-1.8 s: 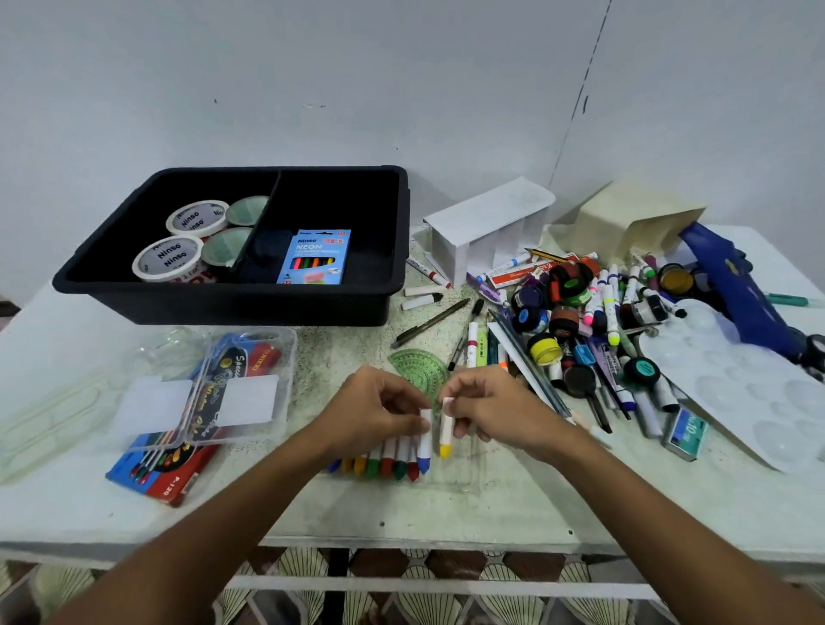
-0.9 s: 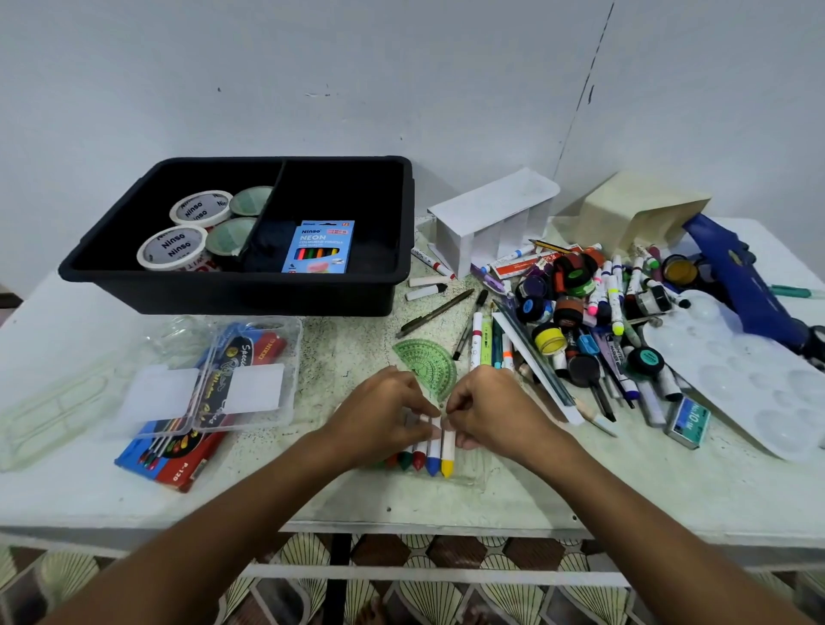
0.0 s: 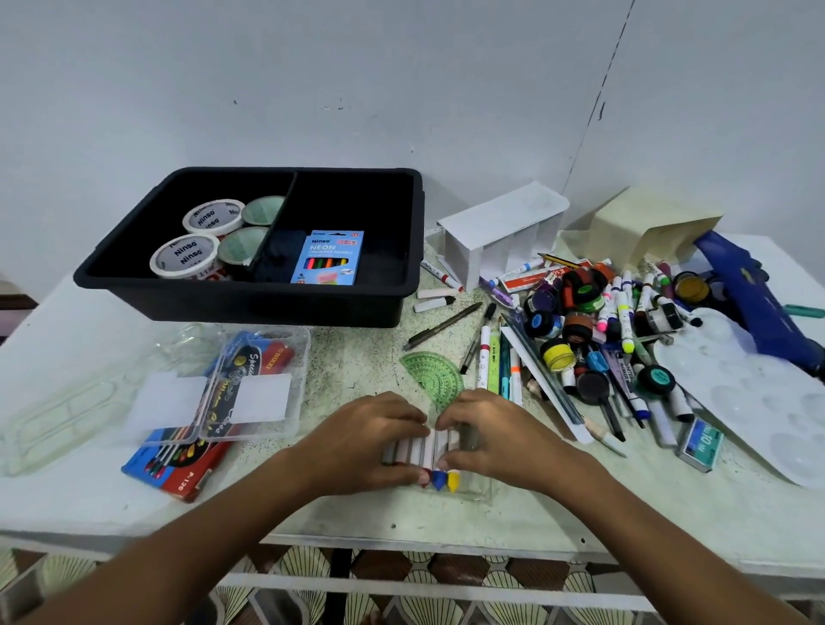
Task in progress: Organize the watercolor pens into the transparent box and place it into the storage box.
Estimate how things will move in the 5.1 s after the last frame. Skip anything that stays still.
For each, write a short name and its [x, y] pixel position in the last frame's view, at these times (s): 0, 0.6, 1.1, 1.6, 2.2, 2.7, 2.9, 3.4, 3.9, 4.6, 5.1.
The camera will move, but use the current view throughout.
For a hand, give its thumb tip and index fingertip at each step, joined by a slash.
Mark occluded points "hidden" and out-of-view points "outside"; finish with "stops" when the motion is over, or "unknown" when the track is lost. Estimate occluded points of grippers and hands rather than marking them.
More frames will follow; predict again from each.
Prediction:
black crayon with white wrapper: [434, 304] [434, 304] [434, 304] [434, 304] [434, 304] [434, 304] [438, 302] [434, 322] [423, 345] [463, 453] [466, 462]
white crayon: [437, 292] [437, 292] [437, 292] [437, 292] [437, 292] [437, 292] [437, 292] [435, 292] [427, 287] [486, 430] [480, 452]
left hand: [430, 474]/[427, 430] [353, 329]/[348, 271] [331, 350]/[324, 280] [290, 345]/[286, 281] [384, 351]/[391, 319] [439, 314]/[436, 294] [424, 305]/[419, 298] [423, 324]/[421, 320] [411, 338]/[413, 329] [464, 423]/[465, 416] [469, 444]/[470, 427]
right hand: [432, 458]/[431, 421] [397, 289]/[418, 232] [390, 287]/[409, 237] [346, 288]/[368, 240] [447, 277]/[441, 262] [471, 284]/[459, 277] [470, 281]/[458, 273] [450, 277]/[437, 272] [428, 295]/[418, 276] [476, 432]/[489, 408] [457, 458]/[471, 411]

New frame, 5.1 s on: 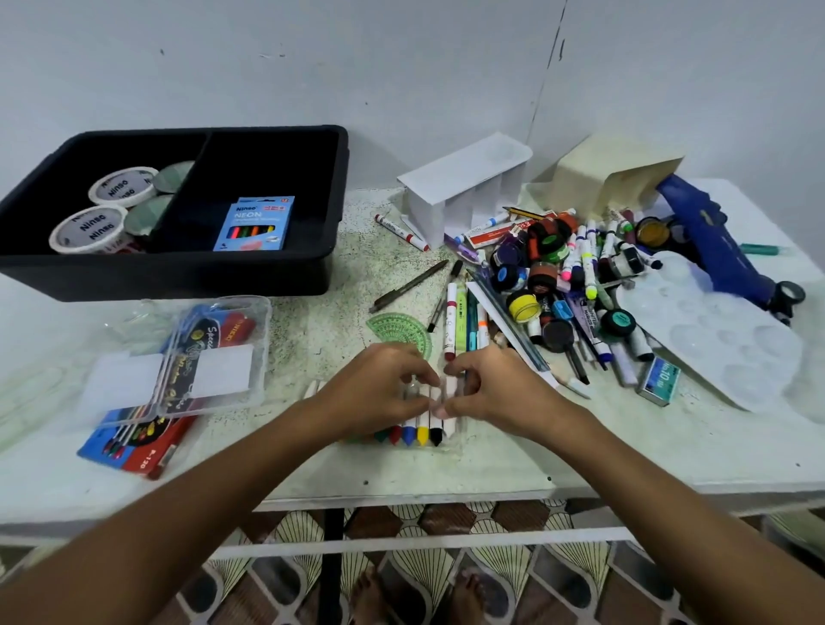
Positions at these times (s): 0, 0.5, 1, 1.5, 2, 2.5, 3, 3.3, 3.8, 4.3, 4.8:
clear hinged box with white labels: [173, 365] [173, 365] [173, 365] [173, 365] [173, 365] [173, 365] [173, 365] [171, 367] [169, 369] [216, 354] [232, 347]
left hand: [437, 398]/[438, 382] [427, 453]/[434, 415] [427, 447]/[434, 412] [430, 446]/[436, 411] [378, 439]/[376, 375] [380, 438]/[378, 374] [236, 403]/[232, 363] [81, 417]/[82, 369] [100, 371]/[78, 352] [129, 388]/[121, 353] [107, 413]/[126, 344]
right hand: [426, 413]/[440, 367] [438, 416]/[435, 375] [450, 411]/[445, 400] [437, 426]/[432, 387] [410, 445]/[385, 400] [408, 444]/[380, 399] [310, 378]/[294, 357] [253, 335]/[255, 295] [233, 345]/[223, 320] [287, 309]/[273, 311] [356, 300]/[260, 316]

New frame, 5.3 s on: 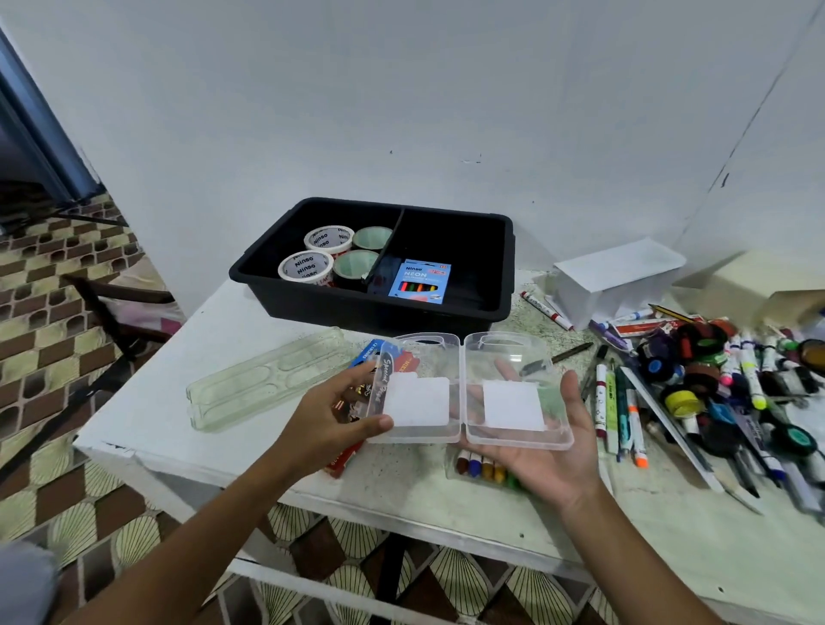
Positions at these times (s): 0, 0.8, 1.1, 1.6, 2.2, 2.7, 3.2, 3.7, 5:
clear tray of crayons: [516, 469] [516, 469] [516, 469] [516, 469] [516, 469] [516, 469] [534, 470] [541, 467] [491, 480]
clear hinged box with white labels: [463, 390] [489, 390] [453, 388] [417, 389] [384, 389] [380, 400] [378, 383] stops
red and blue crayon carton: [361, 403] [348, 407] [298, 404] [270, 387] [311, 380] [342, 393] [393, 409] [370, 408] [341, 474]
left hand: [396, 420]/[379, 358] [366, 432]/[354, 377] [307, 437]/[303, 372] [277, 421]/[275, 356] [316, 411]/[318, 346] [350, 427]/[352, 363] [400, 454]/[417, 389] [413, 454]/[435, 375] [399, 527]/[408, 439]
right hand: [546, 367]/[476, 368] [580, 369]/[508, 368] [539, 362]/[475, 359] [489, 353]/[438, 360] [399, 385]/[454, 340] [424, 430]/[437, 371] [524, 490]/[513, 444] [535, 489]/[522, 443] [483, 501]/[463, 458]

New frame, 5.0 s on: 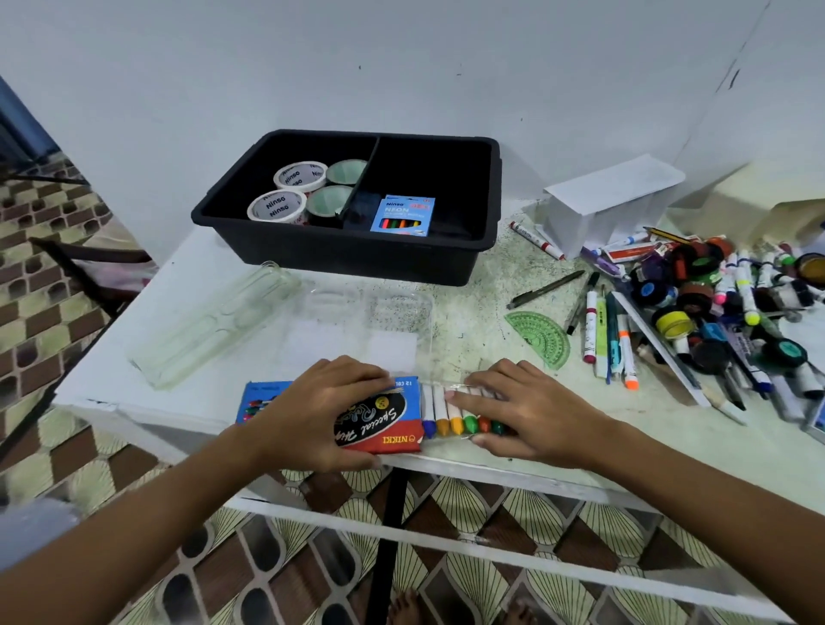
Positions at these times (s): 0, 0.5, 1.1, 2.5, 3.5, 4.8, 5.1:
clear tray of crayons: [480, 411] [450, 431] [461, 441] hidden hidden hidden hidden
red and blue crayon carton: [330, 415] [342, 434] [351, 436] [465, 397] [436, 178] [450, 226] [451, 215]
left hand: [387, 459]/[394, 376] [397, 475]/[400, 393] [410, 465]/[406, 389] [523, 398]/[483, 317] [422, 188]/[410, 144] [443, 251]/[453, 209] [438, 224]/[437, 199]
right hand: [470, 430]/[451, 392] [450, 465]/[433, 381] [496, 467]/[474, 372] [525, 344]/[503, 321] [470, 164]/[470, 157] [481, 198]/[484, 181] [455, 214]/[459, 198]

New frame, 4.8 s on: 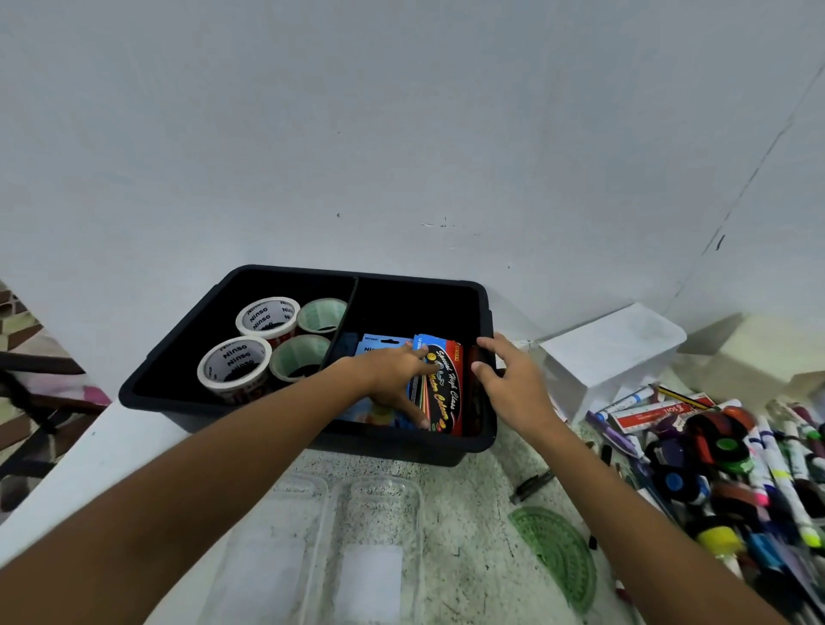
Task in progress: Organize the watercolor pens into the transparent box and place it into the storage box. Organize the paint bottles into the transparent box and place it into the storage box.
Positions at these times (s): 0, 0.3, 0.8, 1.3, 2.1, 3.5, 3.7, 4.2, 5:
clear flat paint container: hidden hidden hidden hidden outside outside outside outside [525, 613]
left hand: [430, 419]/[439, 360] [427, 425]/[423, 375] [426, 469]/[407, 410] [587, 463]/[557, 393] outside/[807, 499] outside outside outside outside/[545, 602]
right hand: [472, 362]/[474, 339] [447, 407]/[449, 372] [447, 439]/[449, 405] [621, 476]/[603, 408] outside outside outside outside outside/[609, 607]

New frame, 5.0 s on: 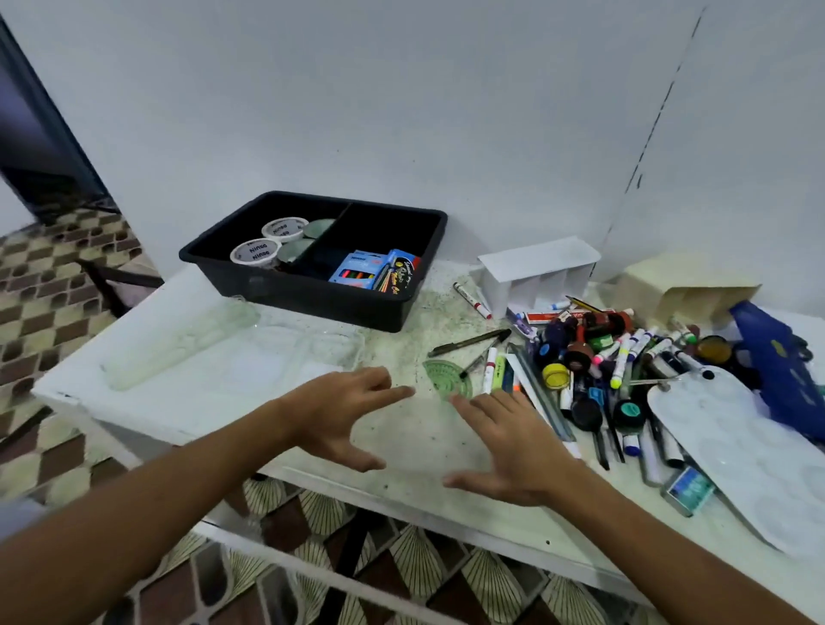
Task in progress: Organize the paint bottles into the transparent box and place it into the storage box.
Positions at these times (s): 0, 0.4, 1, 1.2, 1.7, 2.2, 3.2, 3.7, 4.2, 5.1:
clear flat paint container: [423, 425] [422, 457] stops
yellow paint bottle: [556, 375] [556, 375] [556, 375] [556, 375] [553, 372] [521, 358] [356, 402] [365, 408] [366, 411] hidden
black paint bottle: [586, 414] [586, 414] [586, 414] [586, 414] [584, 414] [567, 368] [384, 407] [391, 419] [392, 419] hidden
left hand: [388, 456]/[410, 379] [377, 474]/[402, 406] [432, 431]/[456, 374] [524, 389]/[521, 362] [566, 369]/[547, 352] [523, 370]/[512, 349] [358, 411]/[366, 385] [367, 419]/[379, 394] [366, 427]/[371, 411] [594, 382]/[591, 348]
right hand: [442, 476]/[455, 395] [425, 496]/[447, 425] [455, 446]/[466, 402] [549, 414]/[547, 397] [584, 440]/[586, 407] [550, 385]/[559, 358] [382, 415]/[372, 391] [391, 438]/[386, 414] [394, 422]/[389, 404] [606, 432]/[637, 403]

